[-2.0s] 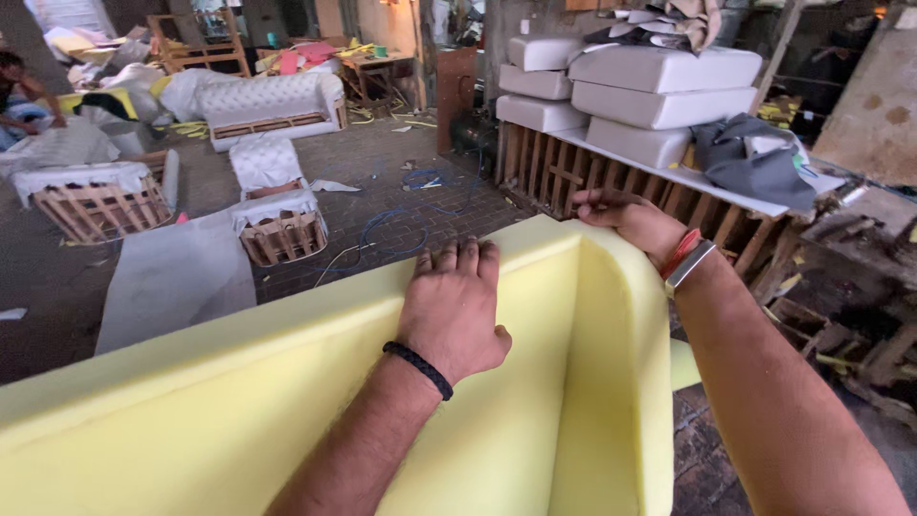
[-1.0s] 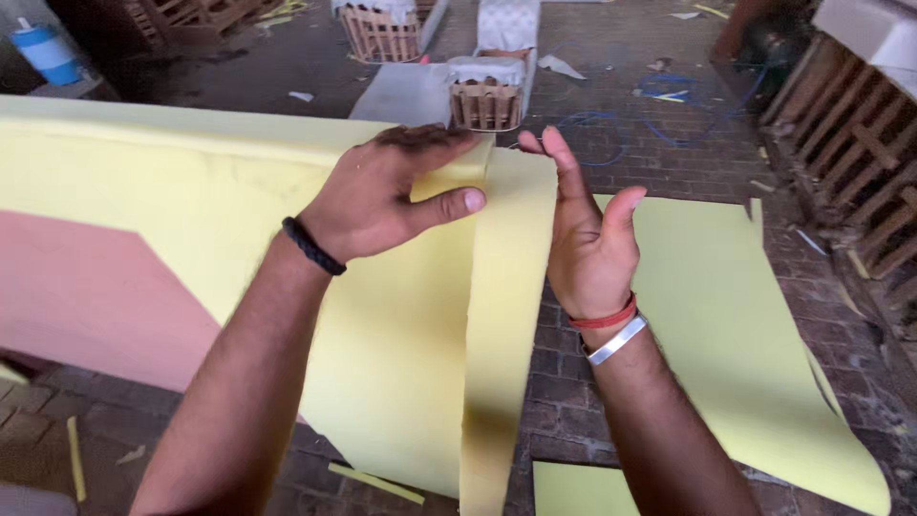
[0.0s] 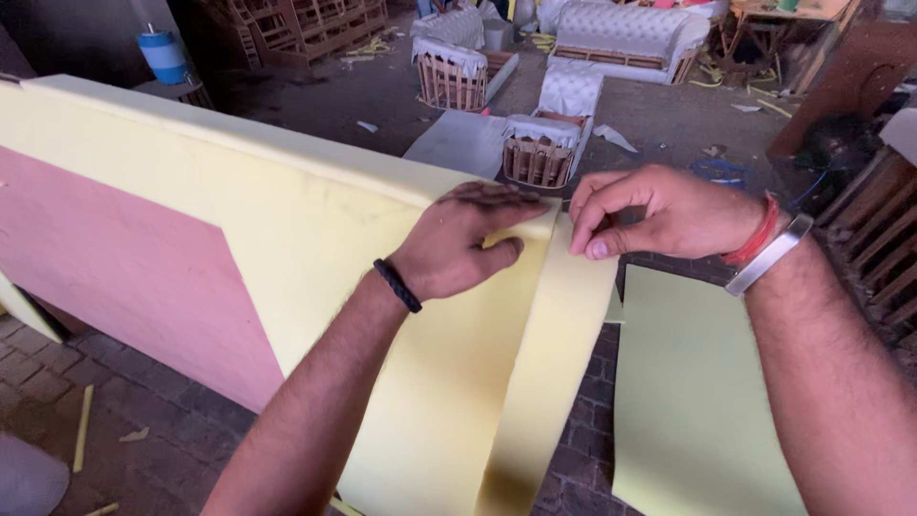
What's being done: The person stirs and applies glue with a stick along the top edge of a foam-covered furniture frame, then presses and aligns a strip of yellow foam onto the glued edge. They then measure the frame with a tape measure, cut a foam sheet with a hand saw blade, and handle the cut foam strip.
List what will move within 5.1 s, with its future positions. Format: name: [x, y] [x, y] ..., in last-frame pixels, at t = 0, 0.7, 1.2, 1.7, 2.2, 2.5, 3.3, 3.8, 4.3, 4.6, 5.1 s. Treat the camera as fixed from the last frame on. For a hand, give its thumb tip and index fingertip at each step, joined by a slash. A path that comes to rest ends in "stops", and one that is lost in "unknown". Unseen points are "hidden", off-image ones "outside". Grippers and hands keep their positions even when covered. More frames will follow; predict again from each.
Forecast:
left hand: [518, 249]/[541, 205] [540, 205]/[542, 190] [539, 188]/[542, 202] [532, 204]/[531, 198] [530, 198]/[529, 194] [529, 198]/[527, 195] [525, 200]/[525, 194] [383, 163]/[379, 139] [361, 172]/[358, 144] [284, 159]/[286, 129] [242, 141]/[254, 107]
right hand: [592, 260]/[577, 254] [577, 193]/[566, 220] [587, 198]/[568, 226] [563, 214]/[552, 195] [567, 214]/[558, 197] [561, 210]/[554, 199] [515, 259]/[540, 191] [518, 253]/[532, 187] [502, 276]/[541, 181] [389, 261]/[435, 169] [301, 210]/[323, 130]

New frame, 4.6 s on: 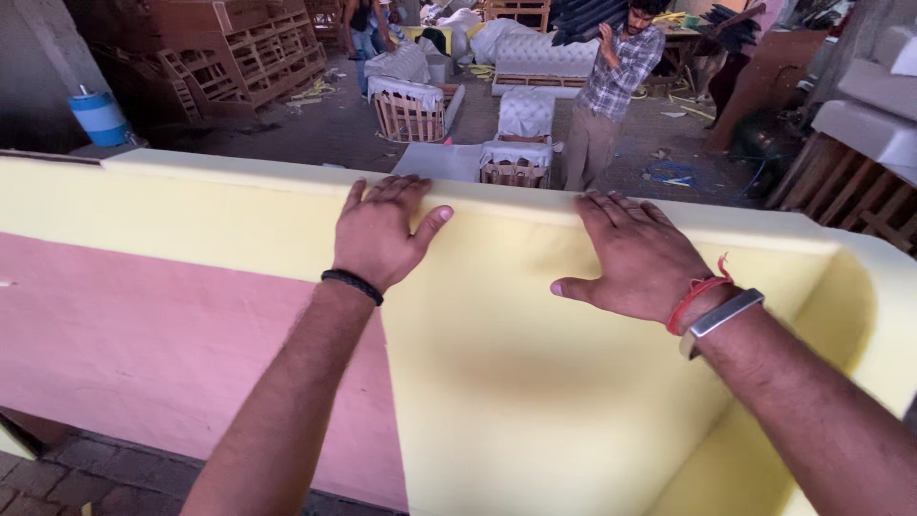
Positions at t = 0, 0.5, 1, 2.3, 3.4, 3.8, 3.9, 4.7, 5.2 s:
left hand: [452, 206]/[427, 178] [430, 194]/[410, 160] [273, 149]/[258, 130] [182, 208]/[167, 167] outside unknown
right hand: [560, 289]/[585, 198] [458, 253]/[471, 174] [316, 230]/[322, 155] [185, 236]/[177, 175] outside unknown

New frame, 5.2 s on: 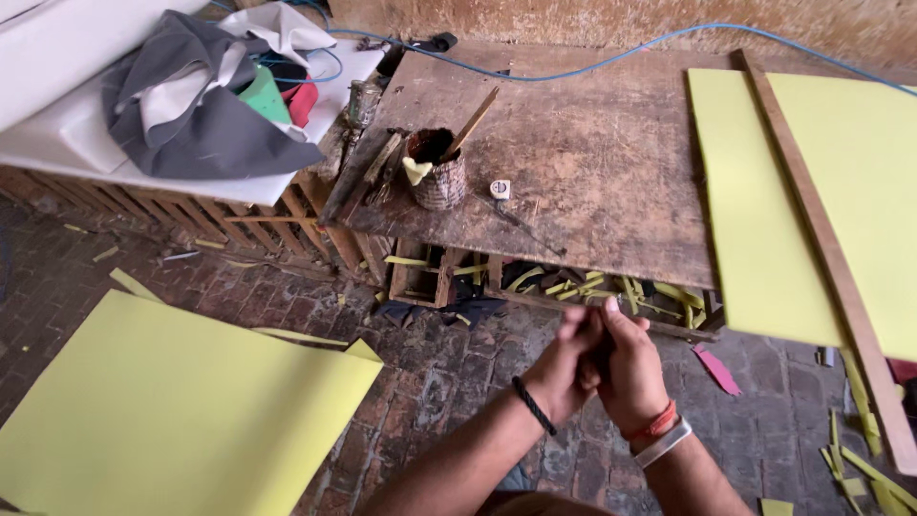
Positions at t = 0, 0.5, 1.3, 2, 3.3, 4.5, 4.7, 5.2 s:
long metal saw blade: [524, 229] [522, 247] [694, 239] [790, 231] [616, 198] outside outside hidden
small blue and white tape measure: [500, 189] [500, 189] [500, 189] [500, 189] [504, 198] outside outside hidden
left hand: [601, 315]/[623, 314] [534, 253]/[549, 258] [610, 236]/[619, 246] [690, 213]/[678, 212] [495, 230]/[488, 210] outside outside unknown
right hand: [612, 304]/[581, 321] [553, 275]/[554, 264] [694, 298]/[690, 291] [780, 278]/[812, 282] [612, 241]/[602, 248] outside outside unknown

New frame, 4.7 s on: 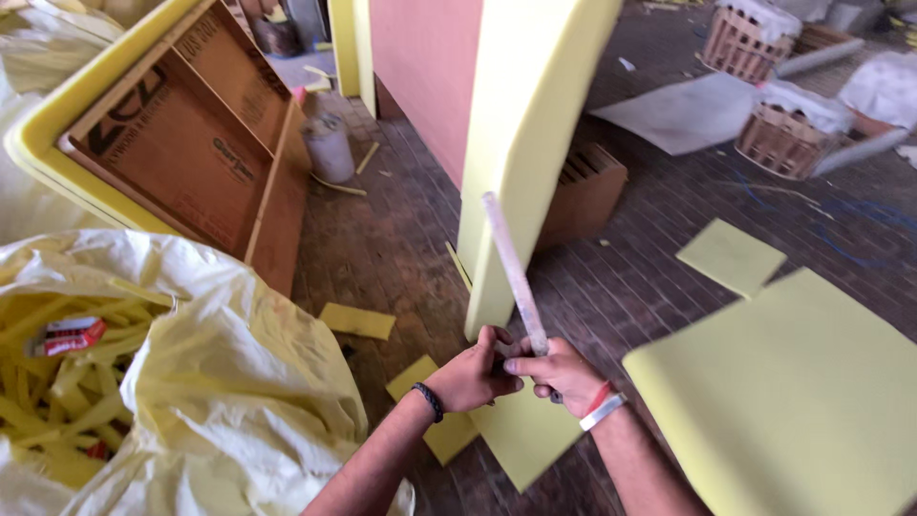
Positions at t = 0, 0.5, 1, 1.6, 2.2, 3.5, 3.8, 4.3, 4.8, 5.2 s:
long metal saw blade: [516, 284] [555, 15] outside outside outside outside [794, 151] outside hidden hidden
small blue and white tape measure: [497, 365] [486, 141] [498, 3] outside outside [574, 28] [623, 120] [738, 463] outside hidden
left hand: [522, 383]/[512, 338] [492, 146]/[480, 139] outside/[497, 0] outside outside [583, 27]/[585, 27] [637, 134]/[642, 133] outside outside outside
right hand: [510, 362]/[515, 362] [546, 116]/[549, 114] outside outside outside [658, 30]/[665, 25] [700, 183]/[711, 182] outside outside outside

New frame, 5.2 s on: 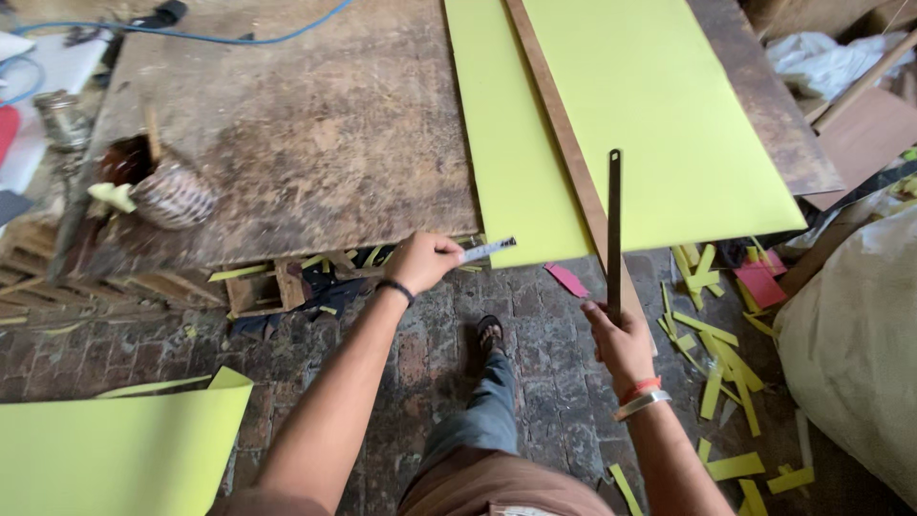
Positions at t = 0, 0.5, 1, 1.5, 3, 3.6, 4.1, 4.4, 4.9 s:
long metal saw blade: [615, 241] [576, 207] [531, 228] [527, 252] [531, 176] [495, 103] [489, 90] [486, 88] [516, 118]
small blue and white tape measure: [441, 259] [452, 208] [452, 224] [459, 230] [432, 153] [433, 70] [436, 72] [436, 73] [433, 83]
left hand: [462, 256]/[462, 252] [465, 209]/[467, 210] [463, 226]/[465, 226] [469, 232]/[474, 231] [445, 156]/[447, 156] [442, 72]/[447, 73] [445, 77]/[450, 78] [445, 78]/[450, 78] [439, 84]/[442, 94]
right hand: [587, 301]/[584, 302] [553, 252]/[551, 238] [542, 259]/[542, 248] [535, 284]/[537, 269] [526, 202]/[533, 196] [497, 132]/[503, 126] [494, 120]/[497, 109] [493, 118]/[495, 107] [523, 145]/[528, 138]

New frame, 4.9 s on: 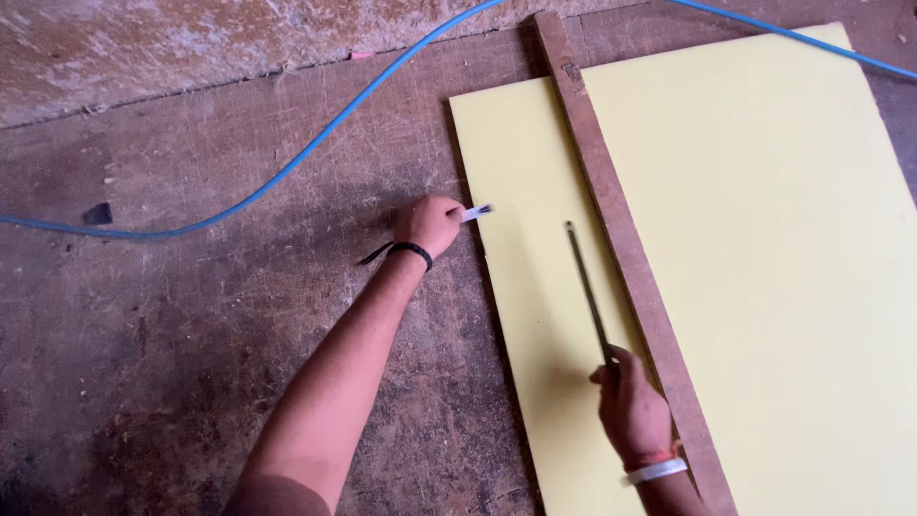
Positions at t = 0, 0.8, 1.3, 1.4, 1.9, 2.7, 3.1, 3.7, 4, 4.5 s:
long metal saw blade: [590, 297] [535, 356] [516, 349] [514, 349] [526, 388] outside outside outside outside [599, 422]
small blue and white tape measure: [449, 218] [385, 249] stops
long wooden straightedge: [628, 258] [493, 257] [486, 256] [484, 256] [482, 266] [479, 314] [476, 358] [485, 343] [487, 345] [487, 312]
left hand: [456, 211]/[460, 221] [546, 312]/[516, 259] [529, 301]/[501, 249] [528, 301]/[499, 250] [521, 298]/[494, 250] [532, 307]/[501, 258] [518, 380]/[503, 339] [534, 389]/[515, 345] [537, 392]/[517, 347] [508, 313]/[497, 270]
right hand: [608, 361]/[613, 340] [538, 424]/[571, 391] [522, 413]/[551, 380] [522, 413]/[551, 379] [530, 453]/[557, 413] outside outside outside outside outside/[589, 508]

